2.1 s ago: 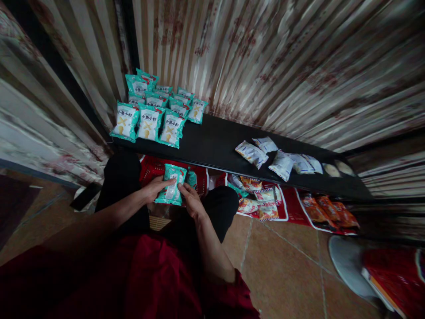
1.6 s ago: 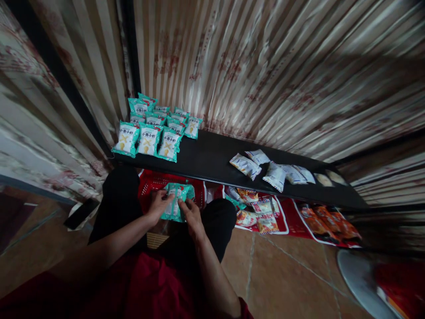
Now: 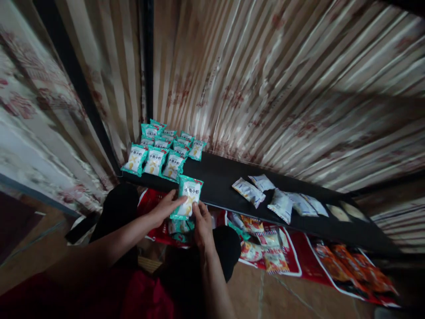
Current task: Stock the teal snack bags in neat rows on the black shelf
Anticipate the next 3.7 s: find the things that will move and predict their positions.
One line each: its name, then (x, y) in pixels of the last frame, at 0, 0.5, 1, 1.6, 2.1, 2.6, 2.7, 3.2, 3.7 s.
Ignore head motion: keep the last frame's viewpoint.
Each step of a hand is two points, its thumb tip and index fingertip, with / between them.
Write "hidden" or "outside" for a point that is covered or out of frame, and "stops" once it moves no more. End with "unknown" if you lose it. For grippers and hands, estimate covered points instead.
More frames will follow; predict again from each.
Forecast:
teal snack bag: (187, 198) (198, 191) (199, 186) (197, 176) (200, 172) (199, 166) (200, 165) (199, 157) (197, 155)
left hand: (187, 195)/(187, 192) (199, 195)/(195, 189) (198, 191)/(192, 183) (190, 184)/(190, 175) (191, 185)/(193, 174) (192, 187)/(197, 174) (193, 185)/(197, 173) (195, 176)/(197, 165) (192, 174)/(195, 162)
right hand: (194, 201)/(191, 195) (203, 197)/(200, 192) (203, 192)/(203, 189) (201, 182)/(202, 178) (201, 179)/(203, 174) (200, 174)/(202, 170) (200, 173)/(202, 169) (200, 165)/(202, 161) (198, 162)/(203, 155)

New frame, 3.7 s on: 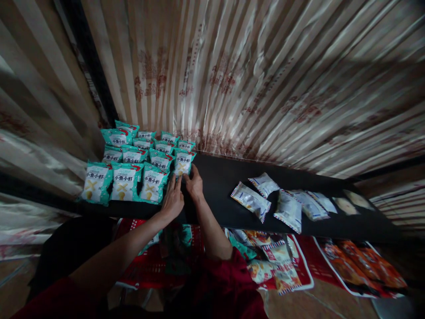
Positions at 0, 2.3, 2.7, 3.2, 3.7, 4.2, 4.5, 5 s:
teal snack bag: hidden hidden hidden (151, 246) (137, 259) (142, 277) (154, 261) (159, 262)
left hand: (179, 193)/(182, 177) (153, 266)/(153, 258) (149, 263)/(148, 265) (145, 243)/(147, 246) (135, 244)/(135, 246) unknown
right hand: (185, 174)/(191, 164) (168, 271)/(168, 264) (169, 263)/(167, 258) (159, 256)/(155, 247) (133, 287)/(133, 261) (154, 282)/(155, 259) (167, 259)/(170, 251) (172, 249)/(173, 240)

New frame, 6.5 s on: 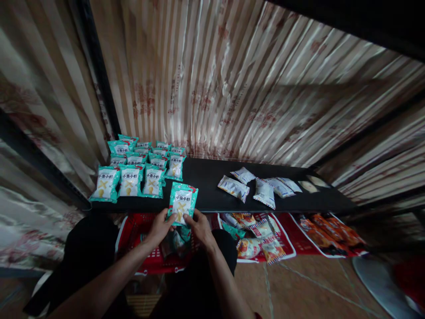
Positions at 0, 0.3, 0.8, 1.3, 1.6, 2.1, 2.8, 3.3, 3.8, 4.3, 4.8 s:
teal snack bag: (182, 205) (185, 194) (196, 182) (204, 177) (204, 174) (195, 164) (179, 160) stops
left hand: (177, 213)/(175, 214) (177, 204)/(175, 200) (179, 192)/(178, 182) (184, 173)/(177, 161) (180, 171)/(173, 159) (183, 177)/(177, 166) (180, 181)/(173, 170) stops
right hand: (184, 214)/(182, 210) (187, 204)/(186, 201) (197, 190)/(196, 189) (204, 185)/(203, 185) (204, 182)/(204, 182) (194, 173)/(193, 172) (182, 173)/(181, 171) (186, 168)/(184, 168) (182, 173)/(183, 171) (182, 168)/(184, 164) (186, 170)/(189, 167)

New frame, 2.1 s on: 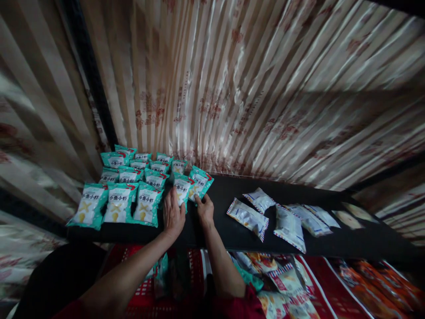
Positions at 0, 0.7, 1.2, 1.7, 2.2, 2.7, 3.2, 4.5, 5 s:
teal snack bag: (199, 183) (181, 176) (178, 173) stops
left hand: (182, 202)/(175, 187) (178, 206)/(170, 191) (178, 206)/(170, 191) (178, 207)/(171, 191) (177, 206)/(174, 192) (176, 207)/(173, 191) (168, 241)/(176, 228) unknown
right hand: (196, 195)/(196, 193) (183, 193)/(181, 190) (188, 189)/(185, 187) (181, 196)/(183, 192) (182, 188)/(186, 182) (187, 192)/(191, 187) (183, 224)/(185, 214) unknown

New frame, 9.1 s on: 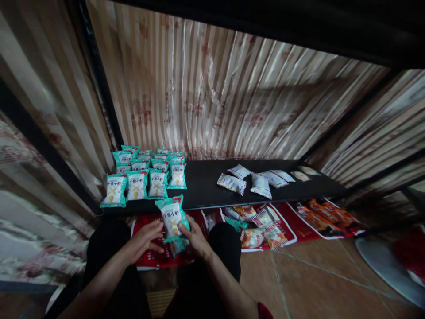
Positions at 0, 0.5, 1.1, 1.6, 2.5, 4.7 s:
teal snack bag: (173, 218) (178, 210) (186, 207) (186, 204) (183, 185) (179, 184)
left hand: (163, 223)/(163, 221) (178, 225)/(175, 221) (179, 220)/(177, 215) (179, 214)/(178, 209) (172, 211)/(177, 204) (176, 209)/(183, 198)
right hand: (179, 224)/(176, 217) (185, 215)/(181, 212) (189, 219)/(188, 209) (189, 214)/(189, 205) (185, 194)/(186, 188) (193, 170)/(187, 169)

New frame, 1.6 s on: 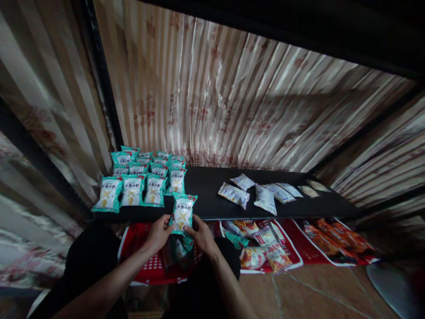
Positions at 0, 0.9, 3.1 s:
teal snack bag: (183, 214) (181, 192) (177, 192)
left hand: (174, 225)/(174, 219) (167, 221)/(173, 214) (172, 219)/(179, 207)
right hand: (185, 227)/(185, 216) (183, 203)/(184, 196) (193, 177)/(187, 175)

